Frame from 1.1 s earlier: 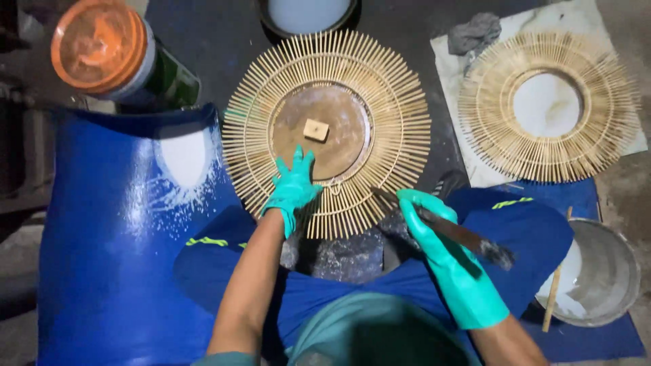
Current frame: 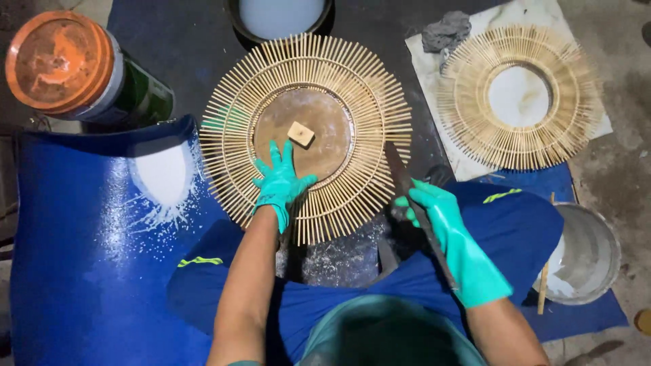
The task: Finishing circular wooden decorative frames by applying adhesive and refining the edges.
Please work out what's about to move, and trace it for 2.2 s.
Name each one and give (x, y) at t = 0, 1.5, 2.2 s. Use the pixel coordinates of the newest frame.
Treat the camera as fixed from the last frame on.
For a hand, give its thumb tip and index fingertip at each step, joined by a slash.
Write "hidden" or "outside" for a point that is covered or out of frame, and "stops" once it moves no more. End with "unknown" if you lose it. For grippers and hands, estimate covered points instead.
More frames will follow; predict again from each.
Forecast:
long dark metal blade tool: (419, 211) (407, 219) (412, 226)
left hand: (317, 182)/(287, 142) (328, 169)/(284, 144) (320, 175)/(287, 141)
right hand: (416, 190)/(413, 177) (402, 201)/(397, 194) (405, 202)/(401, 191)

